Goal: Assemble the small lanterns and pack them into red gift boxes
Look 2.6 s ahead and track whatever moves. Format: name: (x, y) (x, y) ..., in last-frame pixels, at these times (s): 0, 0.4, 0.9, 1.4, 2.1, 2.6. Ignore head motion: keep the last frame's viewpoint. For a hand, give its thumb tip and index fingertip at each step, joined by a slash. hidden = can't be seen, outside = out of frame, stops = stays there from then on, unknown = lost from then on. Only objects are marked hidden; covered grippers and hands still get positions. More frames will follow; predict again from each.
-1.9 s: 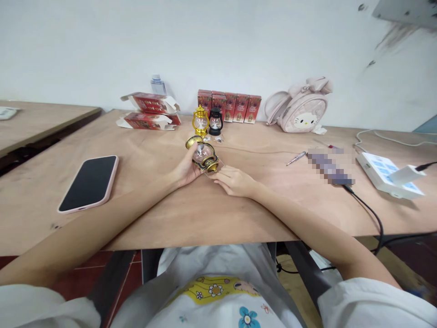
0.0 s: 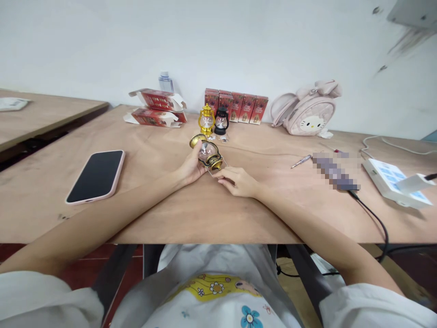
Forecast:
small bronze lantern: (208, 152) (205, 151) (204, 151) (212, 158) (236, 154) hidden
left hand: (200, 138)/(214, 148) (196, 140)/(214, 148) (202, 137)/(206, 145) (213, 144)/(220, 154) (211, 146)/(212, 158) (181, 136)/(176, 128)
right hand: (219, 181)/(214, 180) (218, 179)/(213, 177) (220, 174)/(213, 172) (218, 180)/(212, 172) (229, 161)/(238, 146) unknown

